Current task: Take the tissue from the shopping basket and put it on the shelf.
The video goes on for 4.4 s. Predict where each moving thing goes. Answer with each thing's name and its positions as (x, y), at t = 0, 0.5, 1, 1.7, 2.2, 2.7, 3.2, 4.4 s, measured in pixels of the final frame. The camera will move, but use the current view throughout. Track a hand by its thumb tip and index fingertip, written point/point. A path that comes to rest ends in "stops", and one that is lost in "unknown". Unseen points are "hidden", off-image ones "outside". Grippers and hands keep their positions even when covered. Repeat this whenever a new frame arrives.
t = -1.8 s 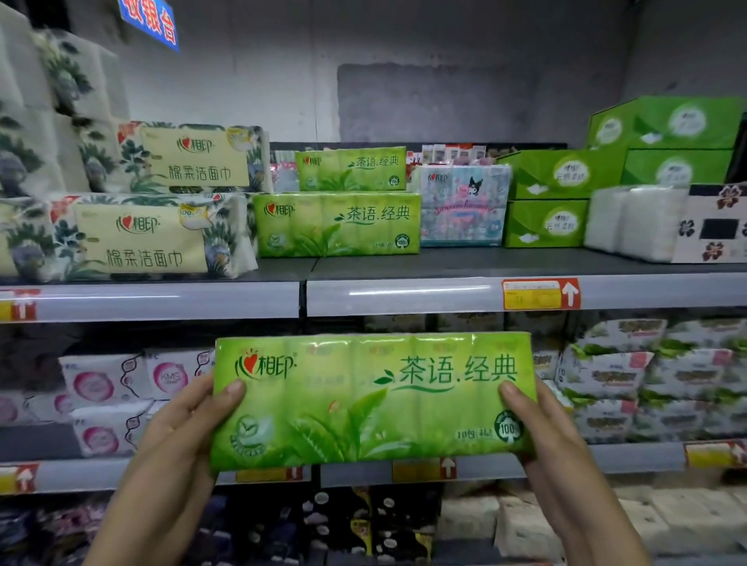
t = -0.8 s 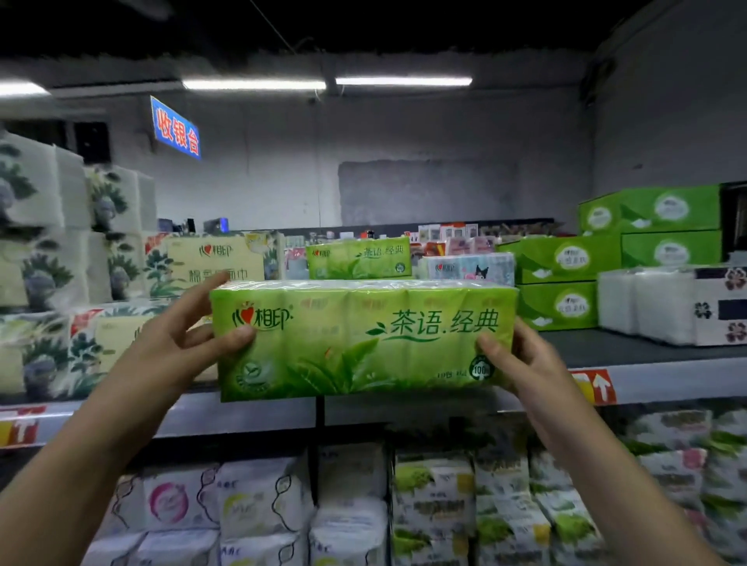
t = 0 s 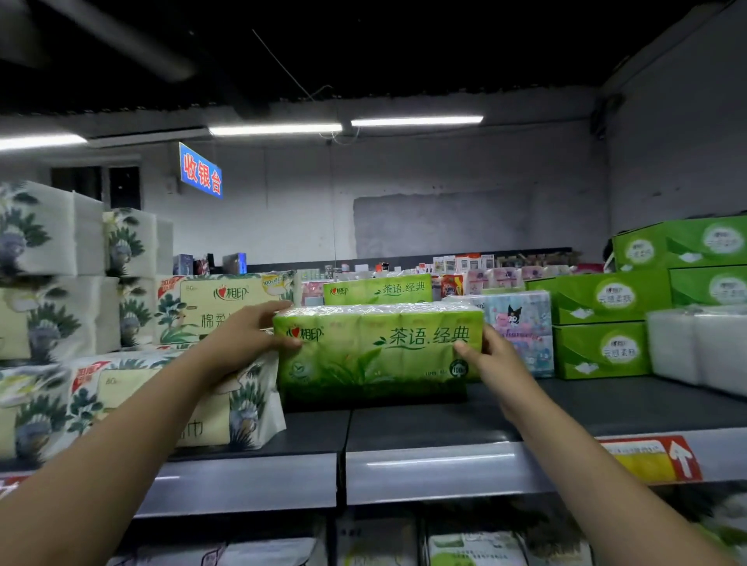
green tea-leaf tissue multipack: (378, 345) (372, 365) (373, 371) stops
left hand: (301, 346)/(305, 309) (303, 360)/(297, 343) (311, 343)/(294, 348) (281, 313)/(265, 351) (298, 383)/(276, 346) outside/(243, 530) outside outside
right hand: (451, 338)/(457, 319) (444, 359)/(444, 345) (441, 370)/(446, 350) (457, 335)/(467, 314) (465, 334)/(469, 324) (484, 442)/(478, 430) outside outside

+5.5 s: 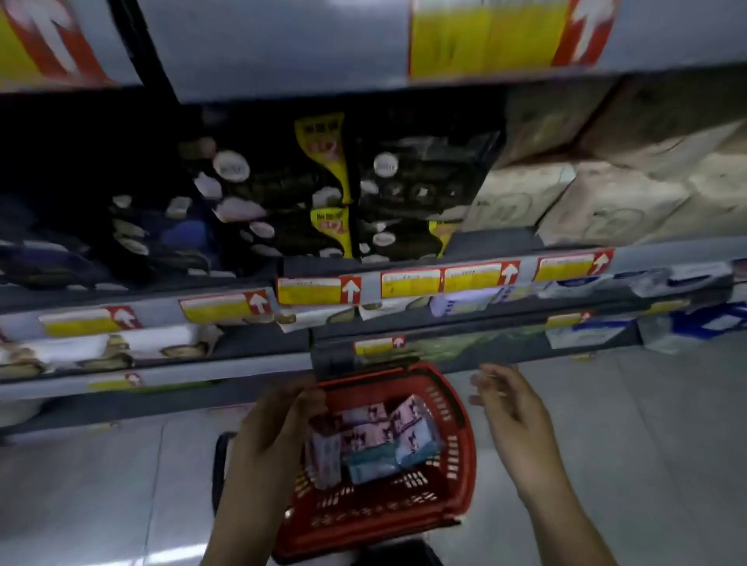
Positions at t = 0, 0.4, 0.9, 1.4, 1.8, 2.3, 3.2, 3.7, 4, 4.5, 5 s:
blue and pink Sanrio tissue pack: (414, 429) (414, 429) (414, 429) (410, 422) (411, 424) (397, 419) (372, 428) (325, 553) hidden hidden hidden
left hand: (326, 389)/(329, 388) (346, 414)/(349, 413) (356, 450)/(358, 448) (355, 453)/(360, 445) (351, 454)/(353, 450) (355, 426)/(356, 426) (328, 433)/(338, 426) (189, 563)/(234, 493) unknown
right hand: (476, 381)/(471, 370) (446, 418)/(442, 411) (413, 441)/(434, 424) (415, 434)/(432, 424) (416, 439)/(430, 431) (420, 437)/(428, 431) (433, 459)/(430, 430) outside/(500, 518) unknown

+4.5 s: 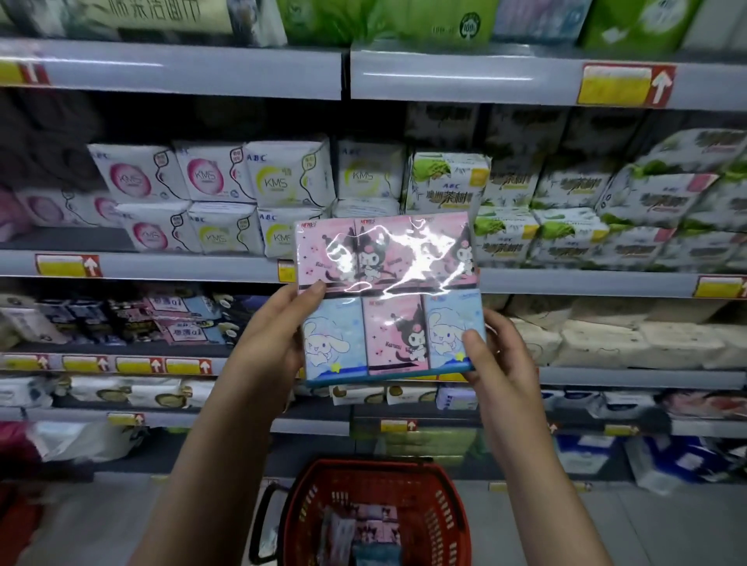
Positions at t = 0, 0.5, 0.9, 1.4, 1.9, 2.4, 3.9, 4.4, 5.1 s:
blue and pink Sanrio tissue pack: (389, 298) (384, 284) (388, 272) (439, 240) (431, 269) (423, 279) outside outside outside
left hand: (324, 290)/(336, 287) (342, 264)/(337, 278) (375, 251)/(352, 248) (346, 232)/(352, 239) (363, 261)/(370, 251) (346, 266)/(367, 249) outside outside outside
right hand: (467, 335)/(465, 308) (362, 362)/(384, 282) (380, 335)/(401, 264) (495, 285)/(473, 237) (513, 335)/(471, 279) (490, 274)/(486, 254) outside outside outside

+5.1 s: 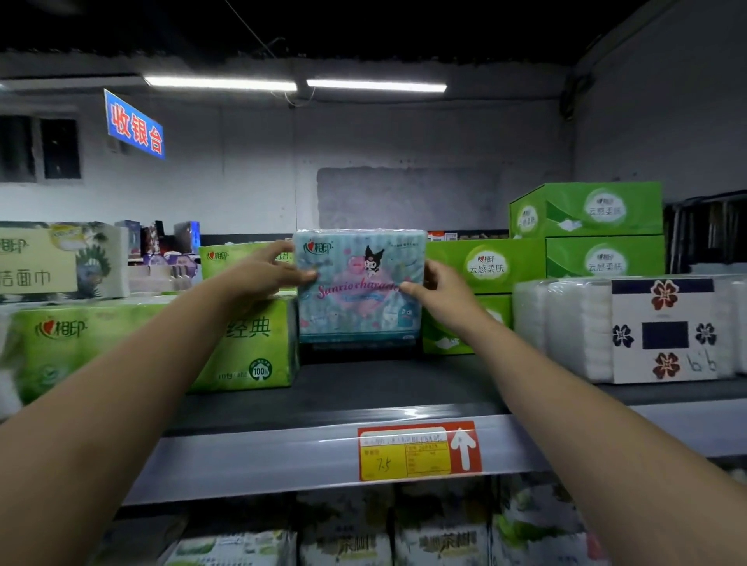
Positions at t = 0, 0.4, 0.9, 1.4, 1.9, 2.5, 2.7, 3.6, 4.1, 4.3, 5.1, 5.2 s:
blue and pink Sanrio tissue pack: (360, 287) (361, 302) (361, 310) stops
left hand: (315, 281)/(316, 262) (321, 296)/(318, 279) (319, 303)/(309, 274) (310, 294)/(306, 269) (318, 279)/(302, 245) (231, 327)/(199, 278) (202, 344)/(170, 298) (146, 387)/(123, 342) (58, 449)/(33, 430) outside outside outside
right hand: (400, 282)/(401, 265) (399, 297)/(402, 281) (399, 304)/(411, 286) (396, 303)/(410, 290) (420, 267)/(429, 270) (425, 261)/(432, 264) (431, 248)/(433, 253) (471, 351)/(463, 367) (448, 406)/(430, 424) (387, 431)/(365, 451) outside outside

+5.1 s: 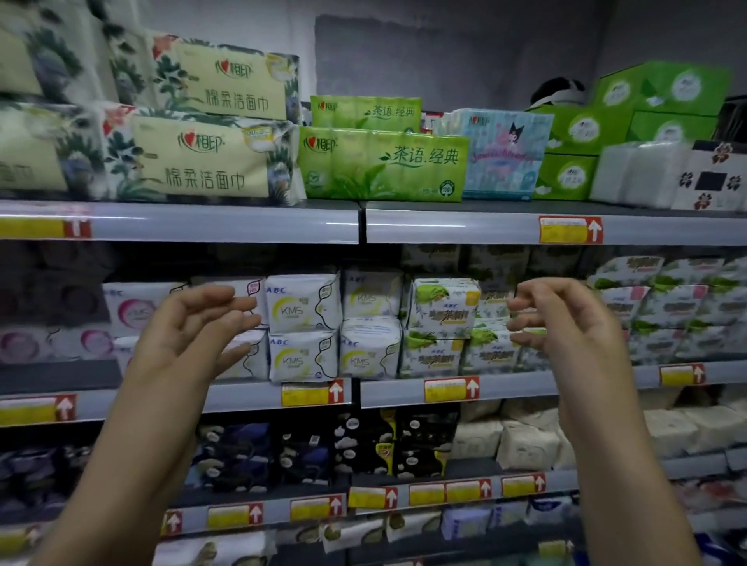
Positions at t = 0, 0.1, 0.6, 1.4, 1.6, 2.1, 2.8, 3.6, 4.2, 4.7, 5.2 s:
left hand: (230, 307)/(234, 292) (223, 319)/(231, 304) (281, 328)/(296, 314) (319, 444)/(311, 437) (303, 472)/(300, 467) (289, 545)/(289, 536) outside outside outside outside outside
right hand: (537, 279)/(516, 288) (541, 305)/(518, 311) (560, 319)/(544, 325) (468, 410)/(456, 418) (444, 449)/(435, 458) (404, 556)/(398, 564) outside outside outside outside outside

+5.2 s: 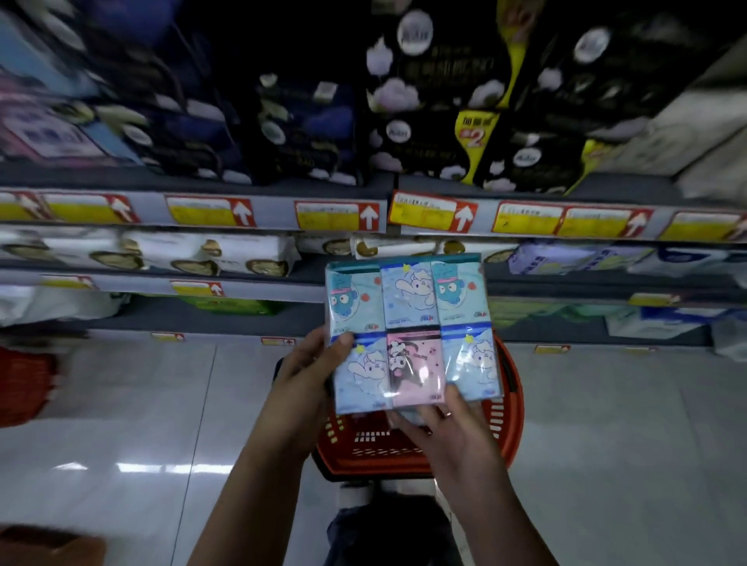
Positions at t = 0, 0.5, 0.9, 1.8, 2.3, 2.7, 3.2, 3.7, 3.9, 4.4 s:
left hand: (351, 342)/(360, 329) (181, 194)/(265, 212) unknown
right hand: (444, 388)/(429, 354) (593, 334)/(510, 267) unknown

